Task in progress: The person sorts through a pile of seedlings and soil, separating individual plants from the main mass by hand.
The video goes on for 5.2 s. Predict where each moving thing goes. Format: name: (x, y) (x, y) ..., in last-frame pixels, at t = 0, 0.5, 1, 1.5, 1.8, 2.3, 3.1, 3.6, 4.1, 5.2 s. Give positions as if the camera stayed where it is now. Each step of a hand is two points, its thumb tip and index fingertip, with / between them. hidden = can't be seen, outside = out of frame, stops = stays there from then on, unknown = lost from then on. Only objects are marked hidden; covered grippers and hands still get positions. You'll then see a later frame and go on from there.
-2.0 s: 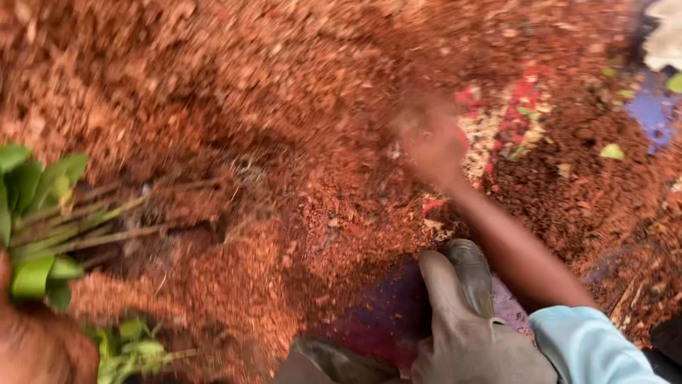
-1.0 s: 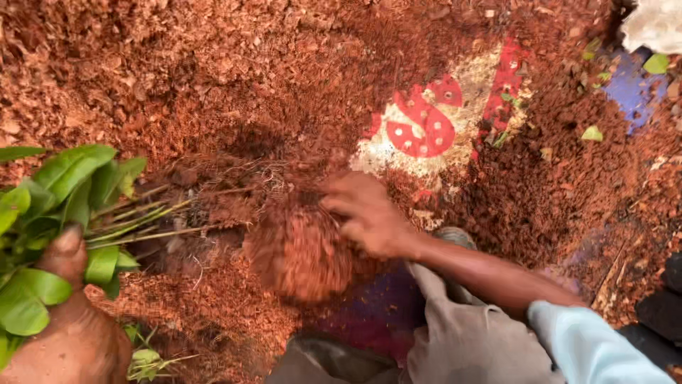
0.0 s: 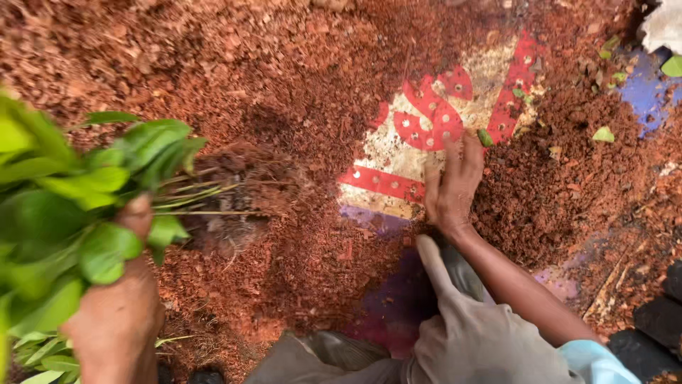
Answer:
clump of leafy seedlings with soil and roots: (117, 203) (297, 136) (585, 74) (620, 51) (589, 45) (584, 45) (584, 45) (584, 45) (584, 45) (560, 45)
small thin-stemmed seedling: hidden hidden hidden hidden hidden outside outside (540, 39) (522, 34) (496, 16)
left hand: (126, 193)/(93, 164) (333, 178)/(308, 142) (561, 117)/(543, 102) (652, 46)/outside (593, 55)/(555, 29) (554, 92)/(551, 70) (574, 145)/(580, 135) (527, 126)/(531, 118) (517, 122)/(521, 124) (481, 102)/(494, 101)
right hand: (419, 164)/(421, 157) (459, 169)/(443, 131) (617, 154)/(611, 130) (572, 109)/(567, 101) (586, 86)/(577, 82) (616, 98)/(611, 98) outside/(648, 98) (575, 76)/(569, 88) (607, 82)/(601, 88) (512, 90)/(514, 66)

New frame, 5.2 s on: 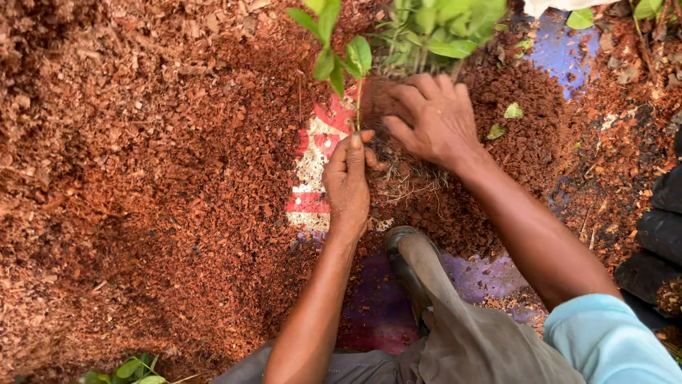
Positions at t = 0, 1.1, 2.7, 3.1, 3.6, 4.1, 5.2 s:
clump of leafy seedlings with soil and roots: (421, 64) (434, 78) (444, 74) (444, 69) hidden hidden (464, 81)
small thin-stemmed seedling: (339, 64) (353, 77) (408, 47) (405, 51) (445, 15) (283, 65) hidden
left hand: (353, 141)/(371, 134) (374, 146)/(380, 142) (408, 90)/(407, 89) (419, 84)/(412, 86) (437, 58)/(430, 86) (313, 99)/(316, 104) (427, 141)/(375, 83)
right hand: (389, 117)/(391, 90) (461, 92)/(476, 86) (456, 83)/(472, 75) (439, 87)/(461, 57) unknown

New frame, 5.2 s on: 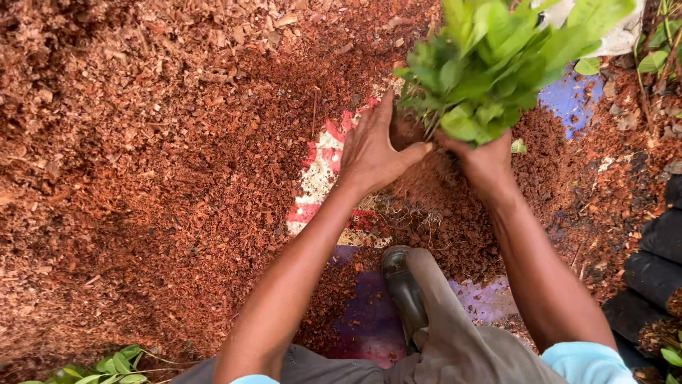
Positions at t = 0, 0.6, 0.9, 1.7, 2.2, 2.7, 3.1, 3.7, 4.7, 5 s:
clump of leafy seedlings with soil and roots: (469, 96) (442, 92) (389, 95) (380, 105) (330, 131) (321, 144) (321, 151) (329, 153) (262, 147) (384, 133)
bunch of tall seedlings with roots: hidden hidden (505, 102) (514, 132) (520, 163) (543, 172) (552, 174) (581, 185) (552, 147) (543, 134)
left hand: (430, 147)/(387, 92) (409, 141)/(395, 100) (408, 138)/(400, 124) (406, 143)/(392, 127) (372, 124)/(364, 124) (350, 139)/(339, 127) (350, 144)/(337, 130) (360, 148)/(343, 130) (306, 145)/(291, 131) (406, 155)/(409, 143)
right hand: (434, 123)/(461, 89) (427, 137)/(426, 113) (443, 133)/(458, 104) (442, 146)/(456, 134) (453, 167)/(452, 144) (517, 163)/(521, 156) (551, 164)/(549, 158) (600, 169)/(606, 161) unknown

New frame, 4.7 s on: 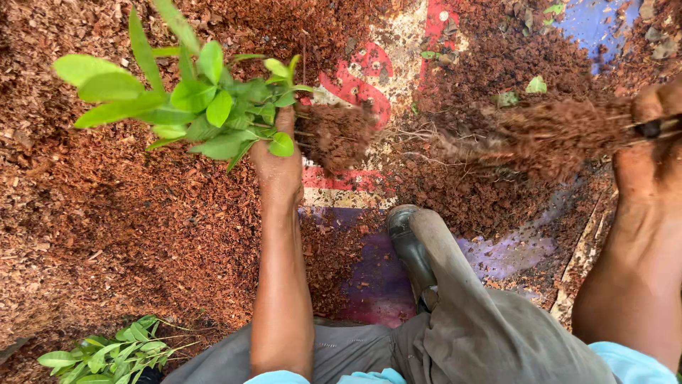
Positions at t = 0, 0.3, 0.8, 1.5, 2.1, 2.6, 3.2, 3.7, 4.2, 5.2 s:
clump of leafy seedlings with soil and roots: (240, 112) (379, 88) (407, 33) stops
bunch of tall seedlings with roots: (575, 93) (566, 78) (475, 45) (475, 45) (475, 45) (482, 28) (482, 13) stops
small bunch of long-leaved seedlings: hidden hidden hidden (595, 31) (557, 20) outside (375, 13) (312, 78) (333, 85) (384, 30)
left hand: (289, 106)/(272, 92) (406, 113)/(408, 99) (371, 107)/(374, 91) (409, 107)/(411, 90) (469, 109)/(472, 96) (484, 72)/(465, 60) (457, 65)/(469, 65) (414, 94)/(434, 97) (427, 100)/(439, 86) (457, 70)/(458, 53)

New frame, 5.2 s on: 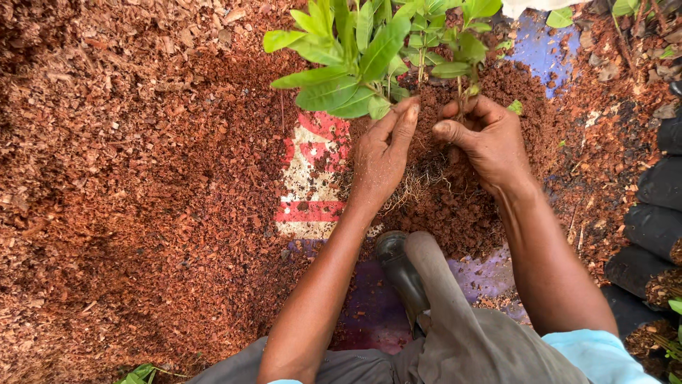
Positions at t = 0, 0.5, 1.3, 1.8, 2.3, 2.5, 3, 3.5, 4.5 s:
small bunch of long-leaved seedlings: (346, 80) (335, 91) (310, 93) (393, 68) (561, 168) (585, 194) (597, 132) (579, 116) (597, 110)
left hand: (414, 111)/(416, 94) (412, 122)/(413, 115) (402, 125)/(402, 107) (392, 130)/(394, 109) (443, 103)/(422, 110) (436, 102)/(422, 110) (468, 129)/(468, 96) (466, 174)/(475, 140) (434, 88)/(418, 93)
right hand: (437, 126)/(446, 117) (427, 134)/(439, 122) (646, 29)/(657, 49) (408, 132)/(416, 136) (466, 169)/(454, 162) (519, 187)/(505, 182) (558, 138)/(533, 136) (534, 122)/(512, 135) (563, 116)/(533, 125)

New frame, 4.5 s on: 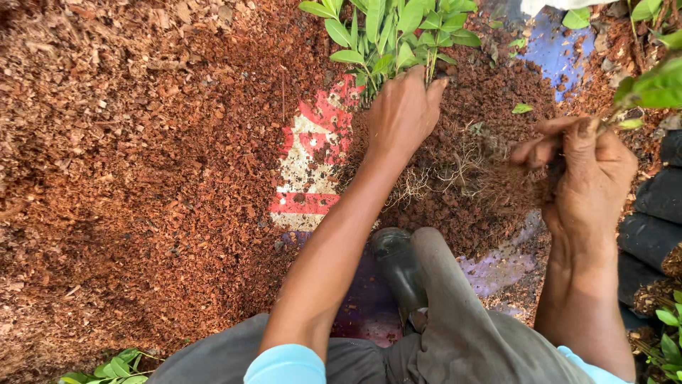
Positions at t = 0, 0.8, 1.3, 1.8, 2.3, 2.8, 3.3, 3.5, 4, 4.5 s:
bunch of tall seedlings with roots: (435, 53) (434, 80) (429, 55) (433, 52) (392, 55) (391, 56) (385, 55) (384, 61) (360, 174) (314, 93)
small bunch of long-leaved seedlings: (613, 117) (479, 46) (474, 58) (498, 71) (493, 79) (463, 73) (461, 44) (446, 37) (554, 49) (605, 105)
left hand: (442, 82)/(423, 86) (432, 122)/(434, 110) (432, 104)/(432, 95) (445, 111)/(443, 106) (435, 106)/(431, 106) (436, 106)/(429, 108) (420, 107)/(426, 102) (421, 115)/(428, 109) (426, 157)/(429, 140) (384, 138)/(400, 124)
right hand: (577, 121)/(543, 128) (459, 82)/(453, 84) (438, 120)/(445, 109) (457, 128)/(459, 127) (464, 125)/(460, 132) (432, 122)/(435, 119) (437, 76)/(444, 82) (413, 77)/(415, 70) (508, 56)/(518, 61) (561, 79)/(589, 70)

